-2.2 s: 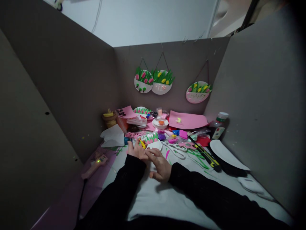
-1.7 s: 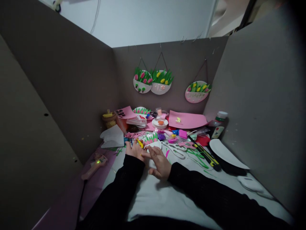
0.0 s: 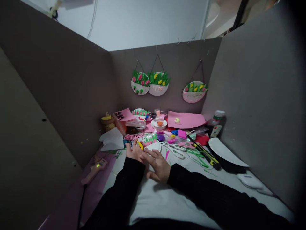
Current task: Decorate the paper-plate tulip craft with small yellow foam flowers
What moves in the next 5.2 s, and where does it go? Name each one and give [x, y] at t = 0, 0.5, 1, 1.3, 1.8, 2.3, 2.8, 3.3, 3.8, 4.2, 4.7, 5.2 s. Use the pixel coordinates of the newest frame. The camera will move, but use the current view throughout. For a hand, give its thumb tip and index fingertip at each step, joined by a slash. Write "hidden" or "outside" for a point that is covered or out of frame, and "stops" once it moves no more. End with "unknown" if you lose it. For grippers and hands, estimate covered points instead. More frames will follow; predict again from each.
right hand: [147, 178]/[143, 155] [146, 179]/[143, 154] [146, 178]/[144, 152] [145, 180]/[146, 151] [146, 181]/[145, 151] [146, 181]/[143, 155] [147, 181]/[143, 155] [147, 181]/[142, 156] [149, 180]/[143, 155] [153, 183]/[143, 155] [146, 177]/[140, 154] [144, 177]/[140, 156]

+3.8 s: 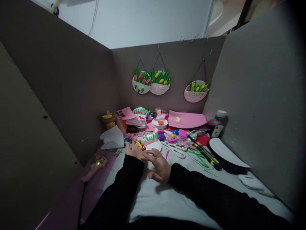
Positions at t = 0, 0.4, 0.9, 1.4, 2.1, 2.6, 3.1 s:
right hand: [149, 179]/[144, 154] [153, 181]/[144, 153] [147, 175]/[140, 153] [145, 176]/[140, 155] [148, 172]/[141, 153] [146, 177]/[139, 159] [144, 173]/[140, 155]

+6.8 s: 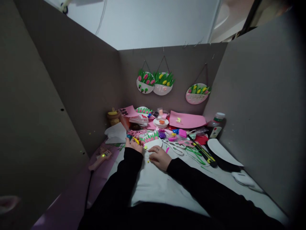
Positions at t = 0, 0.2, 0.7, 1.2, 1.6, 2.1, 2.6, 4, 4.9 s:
yellow foam clay lump: [136, 141] [136, 141] [136, 141] [152, 145] [155, 146] [156, 146] [148, 142] [145, 141] [145, 140]
white half paper plate: [222, 152] [222, 152] [222, 152] [222, 152] [222, 152] [222, 152] hidden [190, 141] [194, 145]
left hand: [127, 137]/[135, 136] [127, 137]/[135, 137] [129, 137]/[136, 136] [155, 148]/[154, 142] [157, 147]/[155, 141] [157, 146]/[154, 143] [154, 143]/[150, 139] stops
right hand: [151, 160]/[149, 160] [150, 160]/[149, 161] [150, 160]/[147, 160] [159, 145]/[156, 139] [158, 145]/[155, 144] [158, 146]/[155, 145] [191, 140]/[191, 136] [188, 152]/[191, 142] unknown

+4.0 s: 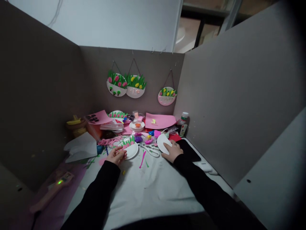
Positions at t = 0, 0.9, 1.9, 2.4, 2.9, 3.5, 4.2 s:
yellow foam clay lump: [118, 152] [118, 151] [120, 150] [123, 152] [127, 154] [131, 155] [130, 156]
left hand: [126, 151]/[122, 148] [126, 151]/[122, 148] [124, 151]/[120, 147] [122, 148]/[121, 147] [129, 154]/[129, 149] [130, 154]/[132, 151] [128, 154]/[129, 146]

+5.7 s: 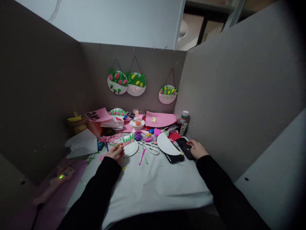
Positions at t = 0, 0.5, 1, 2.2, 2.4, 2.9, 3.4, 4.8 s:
right hand: [192, 150]/[187, 144] [194, 147]/[187, 140] [134, 157]/[130, 157] [189, 140]/[185, 138] [199, 143]/[194, 137] [200, 151]/[196, 147] [199, 151]/[195, 147] [194, 155]/[186, 150]

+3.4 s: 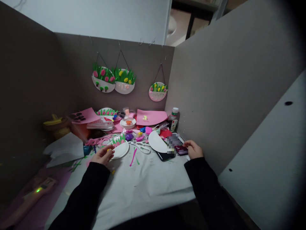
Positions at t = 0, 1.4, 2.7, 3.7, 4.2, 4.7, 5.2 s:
white half paper plate: [157, 142] [157, 142] [155, 142] [174, 143] stops
right hand: [189, 148]/[184, 144] [184, 151]/[177, 147] [155, 154]/[160, 140] [145, 147]/[141, 139] [116, 152]/[114, 153] [117, 153]/[114, 151] [118, 152]/[114, 153]

